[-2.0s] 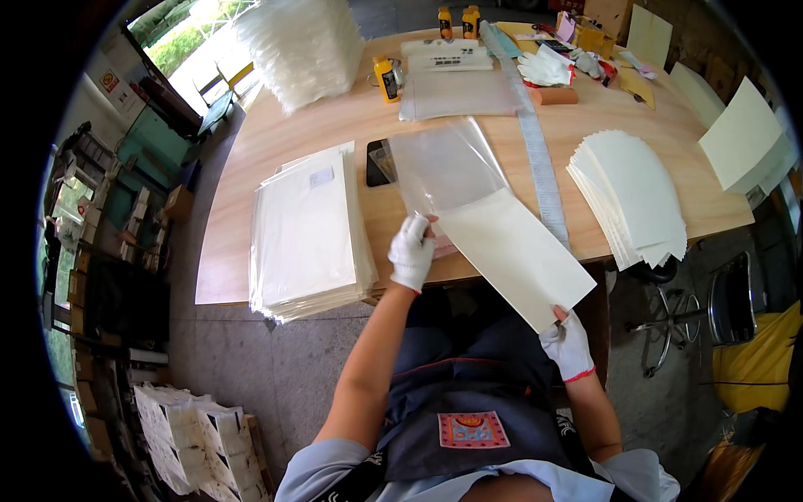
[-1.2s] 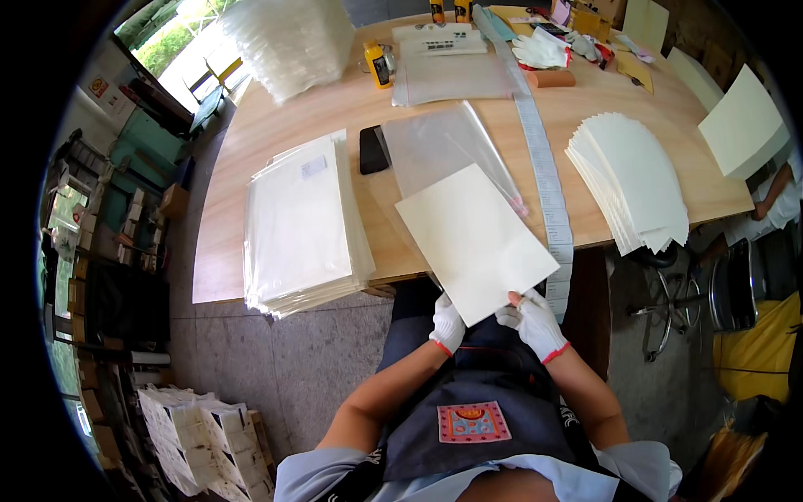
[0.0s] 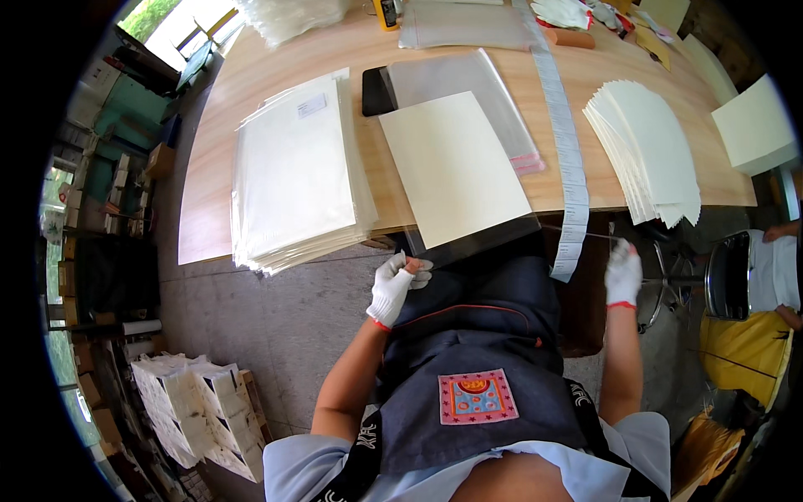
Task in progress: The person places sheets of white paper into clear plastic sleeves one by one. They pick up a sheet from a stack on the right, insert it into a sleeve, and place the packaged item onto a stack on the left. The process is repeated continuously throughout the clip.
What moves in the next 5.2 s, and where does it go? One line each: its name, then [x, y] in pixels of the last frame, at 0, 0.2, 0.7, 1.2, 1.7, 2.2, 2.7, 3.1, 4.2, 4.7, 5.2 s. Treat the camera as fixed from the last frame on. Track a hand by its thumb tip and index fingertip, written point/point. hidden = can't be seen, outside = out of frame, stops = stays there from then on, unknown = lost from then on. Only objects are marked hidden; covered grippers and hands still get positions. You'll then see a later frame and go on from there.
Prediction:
white paper sheet: [454, 167] [456, 170] [457, 169] [445, 171] [452, 177] [473, 187] [473, 187] [473, 187] [461, 216] [284, 155] [304, 165]
clear plastic sleeve: [455, 173] [457, 177] [457, 173] [445, 171] [452, 177] [473, 187] [473, 187] [473, 187] [461, 216] [284, 155] [304, 165]
long strip of labels: [561, 117] [561, 117] [561, 117] [561, 117] [561, 117] [578, 127] [609, 124] [603, 84] stops
small printed label: hidden hidden hidden hidden hidden hidden [569, 274] [565, 244] [478, 158] [308, 85] [325, 97]
left hand: [414, 259]/[420, 266] [408, 266]/[403, 260] [426, 260]/[421, 258] [407, 237]/[396, 235] [410, 242]/[407, 236] [448, 261]/[444, 240] [558, 259]/[557, 257] [466, 259]/[459, 238] [418, 277]/[415, 255] [245, 241]/[242, 225] [277, 289]/[270, 282]
right hand: [611, 245]/[606, 247] [603, 338]/[607, 330] [520, 260]/[515, 226] [516, 213]/[527, 217] [526, 230]/[533, 221] [566, 247]/[569, 234] [578, 283]/[586, 276] [576, 254]/[580, 247] [522, 260]/[529, 260] [357, 186]/[374, 189] [629, 208]/[624, 206]

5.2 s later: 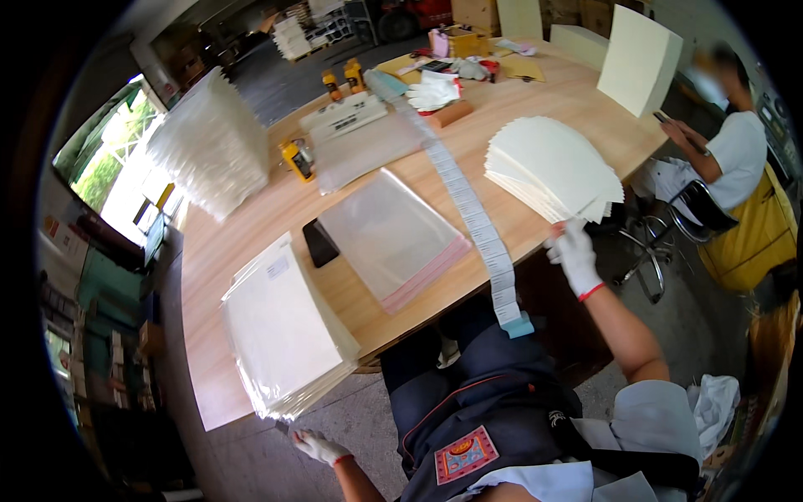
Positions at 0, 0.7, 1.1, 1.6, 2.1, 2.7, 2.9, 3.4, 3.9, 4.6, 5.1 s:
white paper sheet: [558, 161] [557, 160] [518, 189] [475, 271] [450, 284] [422, 269] [416, 269] [417, 268] [420, 276] [423, 280] [420, 284]
clear plastic sleeve: [393, 238] [393, 238] [387, 237] [383, 231] [388, 238] [406, 253] [411, 267] [417, 271] [420, 281] stops
left hand: [302, 433]/[294, 430] [412, 318]/[407, 301] [392, 293]/[389, 279] [375, 284]/[375, 276] [389, 288]/[371, 287] [446, 347]/[452, 344] [424, 348]/[429, 346] [413, 353]/[420, 354] [409, 366]/[410, 367] [415, 361]/[407, 364] [404, 354]/[401, 362]
right hand: [557, 232]/[552, 234] [597, 173]/[595, 177] [576, 217]/[571, 208] [533, 293]/[521, 287] [506, 312]/[498, 313] [477, 309]/[460, 308] [469, 325]/[456, 330] [427, 356]/[429, 348] [577, 319]/[580, 317] [550, 322]/[548, 309] [473, 319]/[479, 310]

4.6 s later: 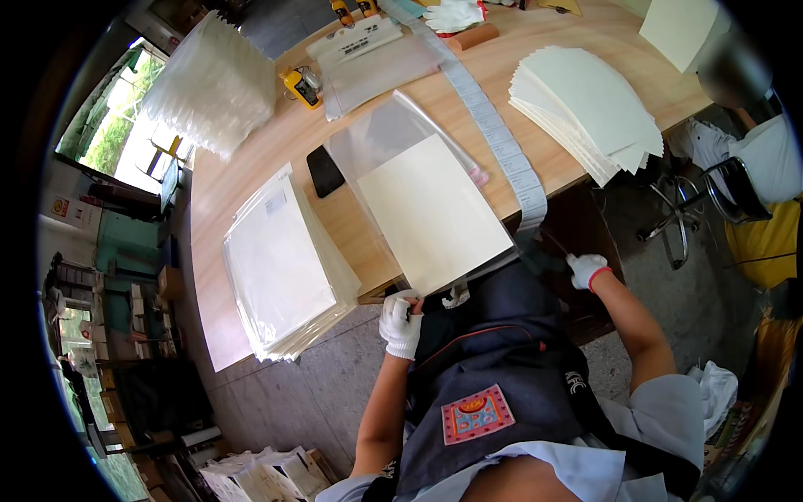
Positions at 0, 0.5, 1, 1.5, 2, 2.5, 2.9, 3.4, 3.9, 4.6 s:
white paper sheet: [434, 212] [431, 215] [421, 226] [429, 220] [429, 220] [429, 220] [429, 220] [437, 247] [442, 255] [280, 253]
clear plastic sleeve: [433, 215] [429, 217] [418, 227] [427, 221] [427, 221] [427, 221] [427, 221] [434, 248] [440, 256] [279, 255]
long strip of labels: [487, 119] [487, 119] [487, 119] [496, 118] [504, 121] [463, 103] [461, 103] [469, 94] stops
small printed label: hidden hidden hidden hidden hidden [542, 265] [528, 265] [467, 218] [443, 194] [271, 182]
left hand: [420, 300]/[412, 303] [410, 292]/[406, 299] [388, 307]/[375, 300] [480, 281]/[475, 261] [523, 257]/[521, 259] [530, 255]/[532, 256] [516, 270]/[526, 266] [427, 322]/[427, 322] [430, 332]/[431, 329] [253, 343]/[253, 329]
right hand: [569, 271]/[569, 255] [486, 258]/[494, 249] [563, 274]/[571, 263] [539, 241]/[542, 231] [591, 268]/[592, 256] [560, 264]/[564, 257] [556, 261]/[560, 255] [475, 199]/[475, 199] [451, 181]/[459, 166] [350, 257]/[359, 266]

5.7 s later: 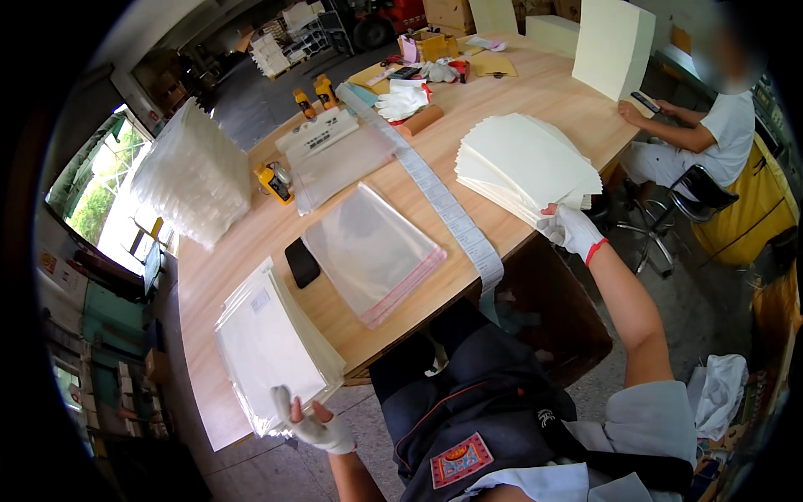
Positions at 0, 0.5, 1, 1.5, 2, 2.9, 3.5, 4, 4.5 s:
white paper sheet: [540, 157] [533, 141] [449, 316] [456, 280] [454, 283] [460, 289] [441, 304] [428, 296] [398, 280]
clear plastic sleeve: [371, 254] [371, 254] [364, 242] [356, 248] [359, 249] [360, 250] [364, 258] [395, 277] [393, 285]
left hand: [310, 404]/[298, 397] [395, 306]/[384, 291] [373, 290]/[373, 282] [363, 300]/[362, 288] [361, 306]/[360, 296] [372, 315]/[375, 303] [394, 313]/[384, 307] [450, 349]/[451, 343] [404, 358]/[411, 357]
right hand: [549, 206]/[545, 212] [566, 163]/[564, 162] [526, 285]/[507, 285] [521, 291]/[510, 283] [520, 293]/[507, 286] [529, 297]/[515, 291] [505, 322]/[499, 327] [477, 329]/[469, 328] [441, 348]/[437, 353]

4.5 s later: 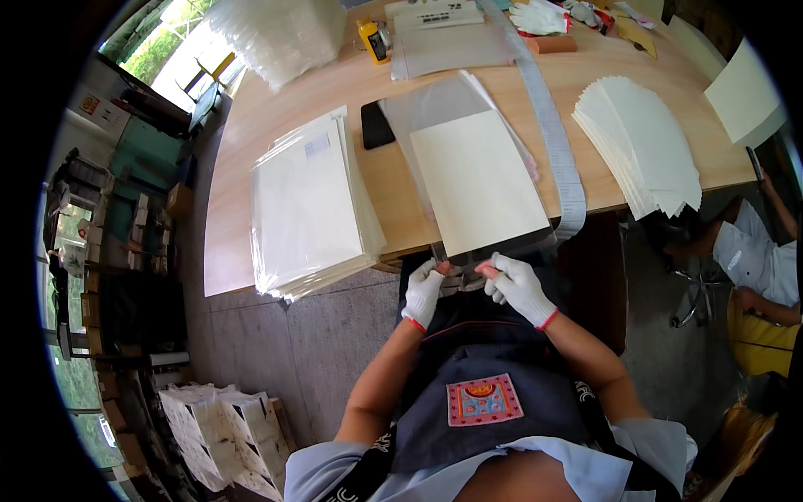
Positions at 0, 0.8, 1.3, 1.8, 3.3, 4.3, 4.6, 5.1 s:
white paper sheet: [478, 181] [476, 188] [476, 189] [468, 196] [465, 223] [389, 211] [300, 203] [308, 203]
clear plastic sleeve: [474, 183] [474, 194] [475, 192] [467, 197] [462, 224] [386, 212] [300, 203] [308, 203]
long strip of labels: [545, 110] [545, 110] [545, 110] [557, 121] [544, 103] stops
small printed label: hidden hidden hidden hidden [496, 214] [396, 145] [304, 147] [311, 145]
left hand: [445, 263]/[451, 265] [432, 272]/[439, 279] [442, 272]/[439, 267] [422, 262]/[407, 254] [425, 298]/[423, 293] [341, 291]/[345, 281] [268, 280]/[264, 260] [304, 316]/[294, 306]
right hand: [489, 270]/[482, 272] [606, 257]/[602, 258] [549, 264]/[551, 244] [556, 231]/[556, 238] [512, 205]/[510, 206] [460, 242]/[462, 248] [358, 209]/[381, 216] [626, 195]/[620, 189]

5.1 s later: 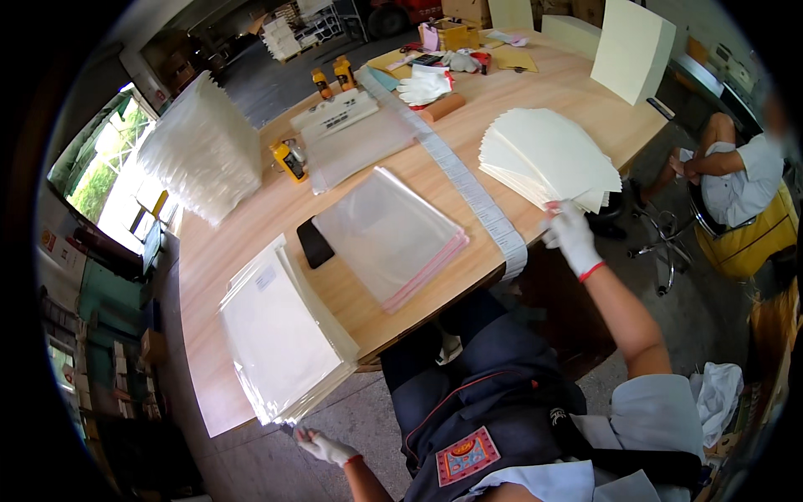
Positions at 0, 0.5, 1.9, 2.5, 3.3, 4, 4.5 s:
white paper sheet: [556, 153] [552, 151] [458, 282] [437, 280] [397, 273] [405, 281] [400, 286]
clear plastic sleeve: [389, 237] [389, 237] [379, 237] [405, 254] [399, 274] [408, 285] [400, 287]
left hand: [310, 434]/[297, 427] [387, 372]/[384, 361] [393, 293]/[379, 283] [452, 340]/[454, 335] [411, 354]/[418, 355] [402, 372]/[394, 368] [397, 356]/[392, 361]
right hand: [550, 216]/[543, 214] [585, 178]/[574, 183] [520, 307]/[512, 304] [491, 308]/[482, 307] [424, 355]/[425, 347] [573, 334]/[578, 329] [473, 294]/[482, 291]

